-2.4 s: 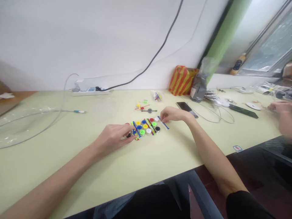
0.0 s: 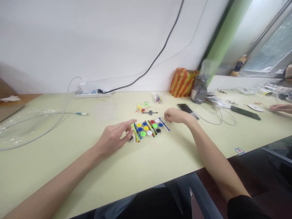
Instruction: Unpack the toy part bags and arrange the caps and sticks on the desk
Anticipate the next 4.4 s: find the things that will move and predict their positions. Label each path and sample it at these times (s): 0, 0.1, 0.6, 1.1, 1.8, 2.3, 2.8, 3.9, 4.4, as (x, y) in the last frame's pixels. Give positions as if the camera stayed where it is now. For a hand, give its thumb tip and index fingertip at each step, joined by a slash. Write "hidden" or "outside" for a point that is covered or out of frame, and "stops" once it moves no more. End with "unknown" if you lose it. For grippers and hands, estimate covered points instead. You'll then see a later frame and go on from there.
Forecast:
black stick: (150, 113) (150, 113) (150, 113) (144, 112) (116, 120) (116, 124) (125, 123) (162, 113) (167, 123)
black cap: (151, 113) (151, 113) (151, 113) (150, 111) (123, 122) (119, 130) (125, 130) (134, 135) (136, 134)
left hand: (131, 130)/(136, 122) (131, 130)/(136, 122) (131, 130)/(137, 123) (130, 130)/(137, 123) (130, 125)/(128, 122) (132, 129)/(132, 127) (133, 129)/(136, 123) (137, 136)/(136, 133) (137, 136)/(137, 133)
right hand: (168, 120)/(169, 122) (168, 121)/(169, 123) (166, 121)/(166, 123) (152, 113)/(152, 113) (132, 125)/(133, 127) (129, 125)/(131, 123) (132, 124)/(131, 126) (166, 115)/(164, 115) (165, 120)/(164, 121)

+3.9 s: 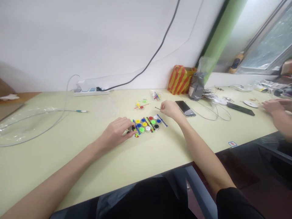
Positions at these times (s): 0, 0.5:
black stick: (159, 109) (163, 118)
right hand: (164, 111)/(162, 111) (163, 117)/(162, 118)

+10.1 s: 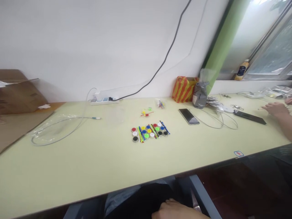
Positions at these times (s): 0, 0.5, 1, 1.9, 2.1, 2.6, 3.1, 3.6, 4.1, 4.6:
red stick: (148, 114) (148, 114) (148, 114) (142, 123) (144, 121) (143, 122) (150, 118) (158, 113) (161, 121) (167, 122)
red cap: (146, 115) (146, 115) (146, 115) (141, 122) (143, 124) (143, 127) stops
right hand: outside outside/(179, 217) (155, 121)/(153, 123) (141, 121)/(144, 121) (142, 124)/(144, 125) (143, 125)/(146, 127) (148, 116)/(151, 118) (155, 111)/(157, 114) (157, 121)/(160, 124) (165, 121)/(165, 123)

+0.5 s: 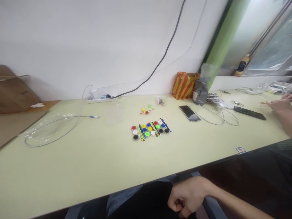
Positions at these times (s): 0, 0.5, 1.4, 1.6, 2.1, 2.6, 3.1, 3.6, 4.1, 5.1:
red stick: (149, 111) (149, 111) (142, 121) (144, 118) (144, 120) (151, 116) (158, 111) (162, 119) (167, 120) (168, 121)
red cap: (147, 113) (147, 113) (142, 120) (143, 122) (143, 125) (140, 125) (141, 126) (141, 126) (141, 125) (136, 121)
right hand: outside/(182, 215) (156, 119)/(154, 120) (141, 119)/(144, 119) (143, 122)/(145, 123) (144, 123)/(147, 125) (149, 113)/(152, 115) (155, 109)/(158, 111) (158, 119)/(161, 121) (165, 119)/(165, 120) (170, 121)/(169, 121)

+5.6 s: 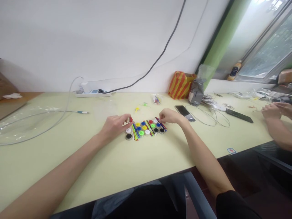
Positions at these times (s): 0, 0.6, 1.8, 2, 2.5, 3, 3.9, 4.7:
left hand: (133, 121)/(130, 121) (137, 124)/(132, 123) (115, 120)/(119, 112) (115, 120)/(118, 112) (115, 121)/(119, 112) (116, 121)/(121, 113) stops
right hand: (161, 122)/(162, 123) (144, 118)/(144, 119) (163, 118)/(162, 119) (162, 119)/(160, 120) (163, 118)/(160, 118) (162, 117)/(161, 118) (161, 120)/(162, 120) (157, 113)/(153, 114)

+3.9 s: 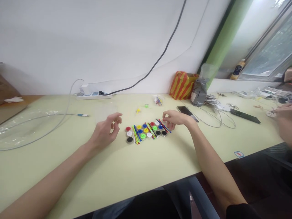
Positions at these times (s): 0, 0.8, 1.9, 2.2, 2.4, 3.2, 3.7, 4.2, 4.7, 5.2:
yellow stick: (139, 110) (139, 110) (133, 110) (132, 122) (134, 123) (137, 126) (147, 123) (167, 115) (163, 119) (167, 119)
yellow cap: (139, 110) (139, 110) (133, 110) (131, 122) (134, 124) (136, 131) (125, 125) (130, 127) stops
left hand: (117, 124)/(121, 115) (118, 125)/(122, 116) (120, 123)/(123, 114) (133, 124)/(134, 117) (136, 127)/(134, 126) (139, 134)/(136, 135) (128, 126)/(127, 129) (133, 129)/(131, 129) stops
right hand: (163, 121)/(164, 122) (159, 115)/(155, 115) (134, 112)/(130, 111) (130, 123)/(135, 123) (133, 124)/(137, 125) (135, 131)/(140, 131) (144, 118)/(147, 119) (161, 111)/(165, 113) (162, 119)/(164, 121) (166, 120)/(169, 122)

